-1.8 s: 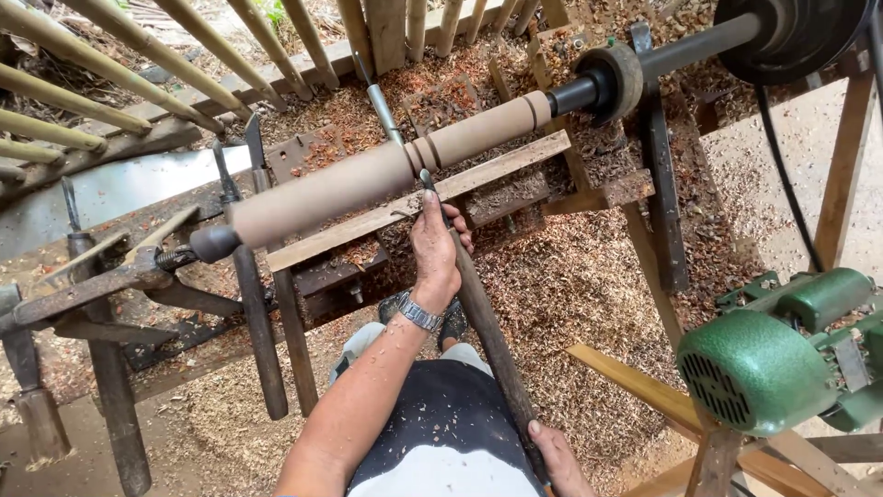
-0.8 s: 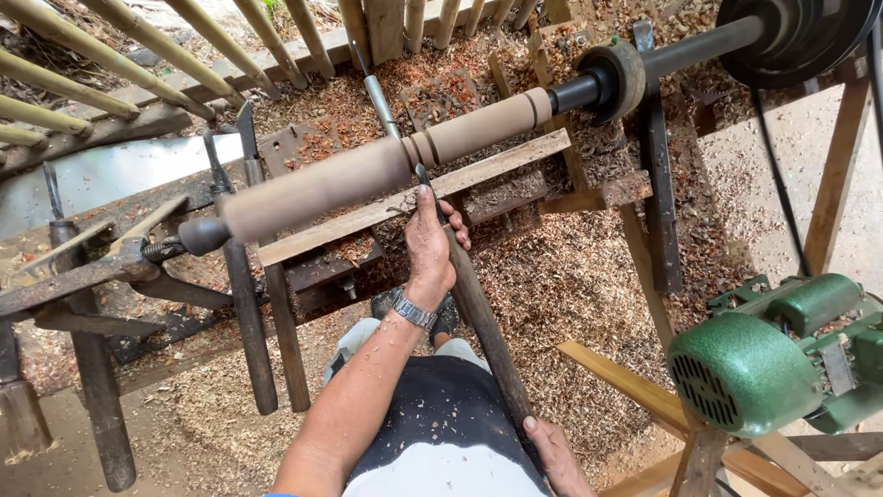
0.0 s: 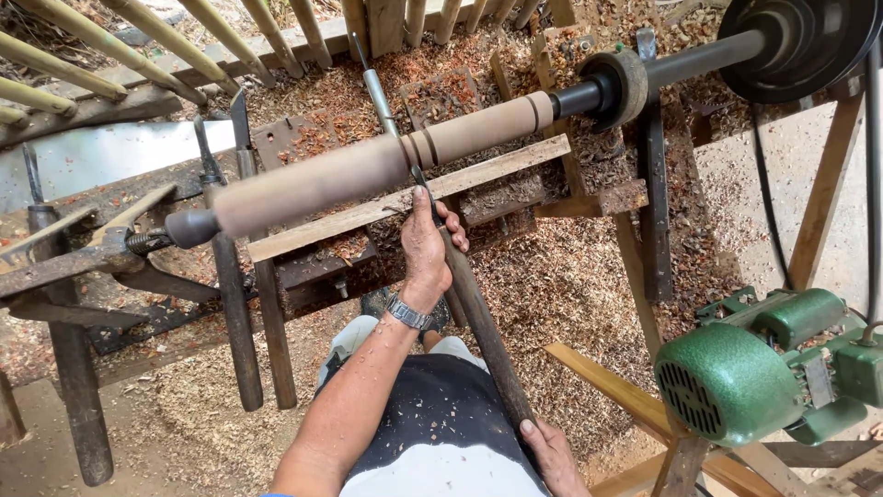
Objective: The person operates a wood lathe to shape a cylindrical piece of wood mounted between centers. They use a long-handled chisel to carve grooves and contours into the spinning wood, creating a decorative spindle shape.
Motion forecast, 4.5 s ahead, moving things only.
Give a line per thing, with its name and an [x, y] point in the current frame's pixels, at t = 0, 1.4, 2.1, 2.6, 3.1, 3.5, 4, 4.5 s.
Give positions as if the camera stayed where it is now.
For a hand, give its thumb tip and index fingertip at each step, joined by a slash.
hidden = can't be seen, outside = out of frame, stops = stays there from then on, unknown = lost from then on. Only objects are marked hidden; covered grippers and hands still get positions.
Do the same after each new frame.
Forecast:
left hand: [414, 191]/[441, 214] [407, 191]/[435, 214] [407, 190]/[434, 213] [432, 195]/[452, 211] [423, 190]/[450, 205] stops
right hand: [526, 422]/[512, 433] [539, 429]/[536, 447] [552, 446]/[560, 447] [529, 440]/[527, 430] [508, 439]/[510, 435] [505, 438]/[507, 435] [508, 438]/[500, 432] [508, 438]/[504, 427]

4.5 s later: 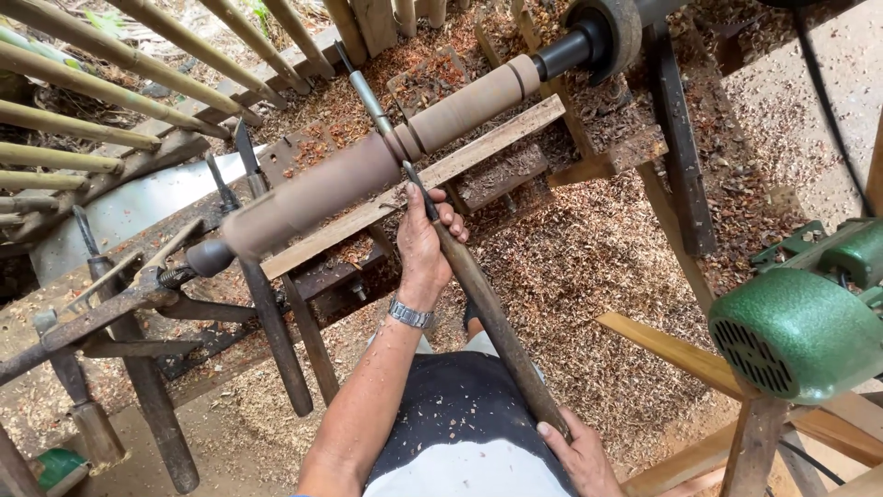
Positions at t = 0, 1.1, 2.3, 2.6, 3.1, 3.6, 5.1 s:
left hand: [407, 189]/[439, 200] [408, 186]/[438, 200] [409, 187]/[437, 203] [408, 187]/[437, 203] [410, 183]/[439, 200] [407, 184]/[435, 201] [425, 184]/[458, 192]
right hand: [544, 425]/[541, 413] [542, 427]/[538, 416] [548, 429]/[536, 414] [555, 430]/[540, 415] [563, 433]/[552, 430] [570, 435]/[554, 431] [568, 456]/[552, 435]

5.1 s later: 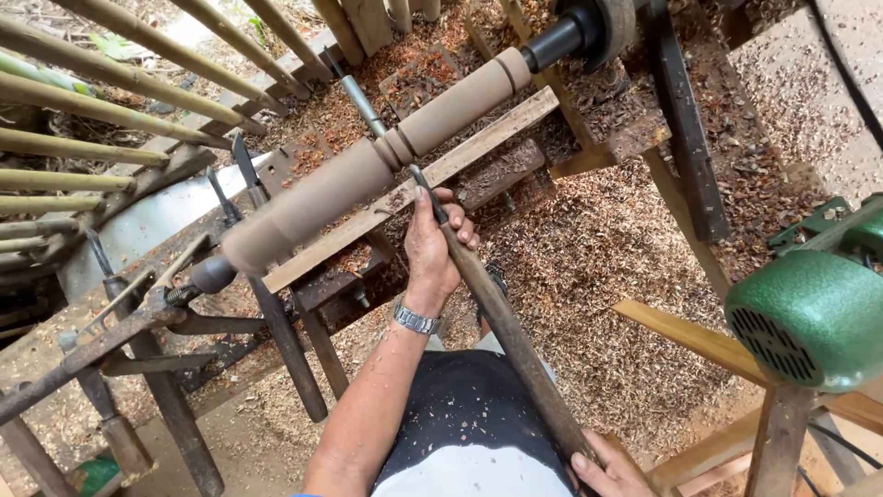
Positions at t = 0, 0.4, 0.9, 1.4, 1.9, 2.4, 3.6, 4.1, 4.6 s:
long-handled wooden chisel with dark blade: [502, 320] [493, 313] [490, 314] [492, 311] [500, 316] [494, 313] [487, 307] [497, 317] [496, 310]
left hand: [415, 192]/[449, 198] [414, 185]/[456, 195] [416, 179]/[462, 190] [421, 177]/[466, 191] [414, 182]/[460, 183] [415, 178]/[463, 184] [417, 168]/[467, 183] [415, 178]/[460, 179] [409, 177]/[456, 180]
right hand: [577, 457]/[561, 435] [557, 456]/[551, 436] [549, 459]/[546, 444] [549, 456]/[543, 441] [577, 458]/[569, 447] [567, 462]/[559, 443] [551, 468]/[544, 451] [575, 463]/[567, 455] [583, 457]/[573, 441]

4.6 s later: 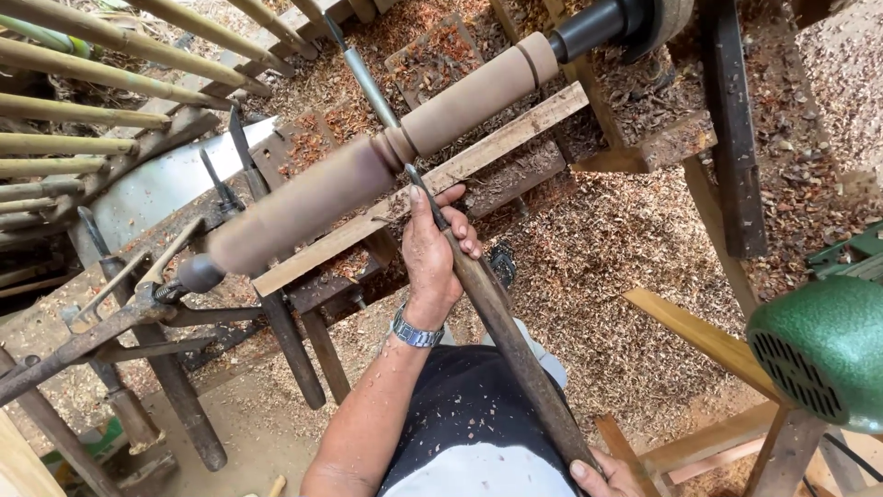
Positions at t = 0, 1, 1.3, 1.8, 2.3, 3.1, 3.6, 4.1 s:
long-handled wooden chisel with dark blade: [498, 322] [493, 322] [491, 321] [489, 318] [491, 318] [492, 318] [512, 310] [502, 313]
left hand: [411, 191]/[463, 191] [419, 184]/[474, 193] [419, 183]/[475, 193] [420, 178]/[476, 193] [422, 177]/[477, 193] [423, 175]/[477, 194] [419, 194]/[449, 204] [405, 189]/[442, 204]
right hand: [576, 464]/[567, 444] [552, 468]/[548, 451] [547, 471]/[544, 451] [544, 467]/[540, 450] [544, 467]/[540, 447] [542, 449]/[534, 433] [591, 422]/[582, 407] [580, 416]/[575, 441]

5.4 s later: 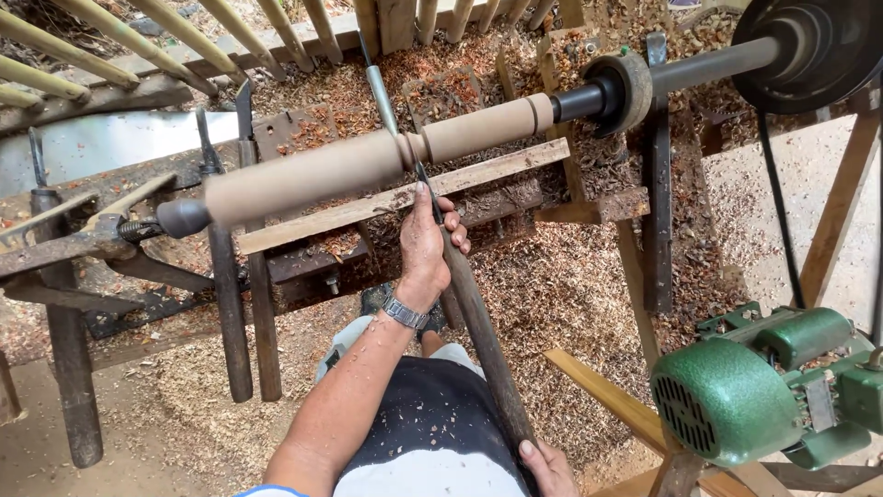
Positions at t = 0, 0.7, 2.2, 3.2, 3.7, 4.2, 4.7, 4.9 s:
long-handled wooden chisel with dark blade: [479, 324] [485, 322] [499, 318] [499, 312] [503, 307] [522, 310] [502, 315] [501, 314]
left hand: [416, 188]/[446, 209] [412, 186]/[443, 206] [442, 188]/[470, 202] [427, 184]/[464, 201] [421, 184]/[461, 199] [420, 187]/[462, 198] [434, 184]/[472, 197] [433, 184]/[472, 197]
right hand: [524, 445]/[510, 440] [542, 456]/[533, 449] [549, 434]/[535, 456] [548, 428]/[533, 422] [561, 427]/[552, 424] [590, 431]/[590, 433] [560, 433]/[551, 458] [560, 434]/[551, 456]

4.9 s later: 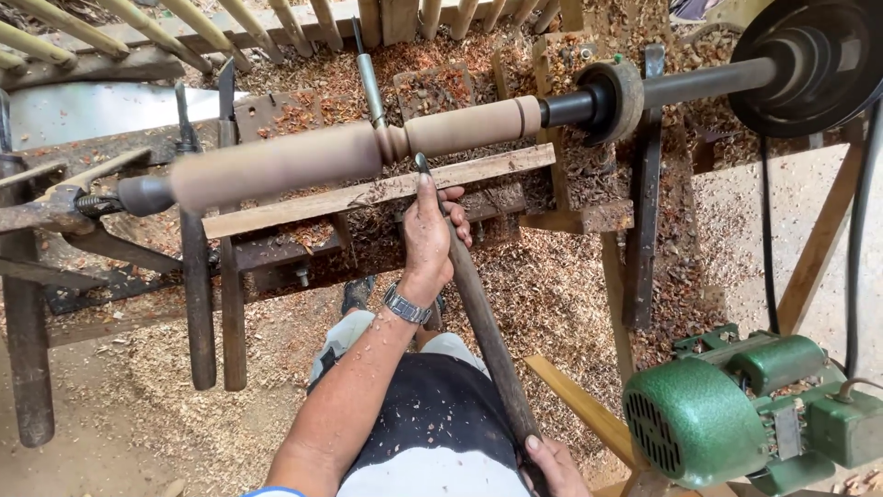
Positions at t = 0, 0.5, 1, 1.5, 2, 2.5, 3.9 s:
long-handled wooden chisel with dark blade: [481, 316] [480, 313] [482, 314] [481, 314] [481, 320] [477, 327] [378, 212]
gouge with shiny steel shaft: [374, 98] [374, 98] [374, 98] [374, 98] [374, 98] [374, 98] [440, 298]
left hand: [421, 178]/[461, 195] [410, 177]/[458, 194] [408, 178]/[458, 194] [407, 175]/[458, 192] [408, 175]/[460, 193] [411, 182]/[461, 200] [371, 313]/[378, 306]
right hand: [533, 441]/[523, 462] [531, 442]/[518, 439] [534, 445]/[527, 435] [542, 456]/[534, 446] [539, 468]/[539, 453] [529, 467]/[529, 451] [443, 400]/[458, 382]

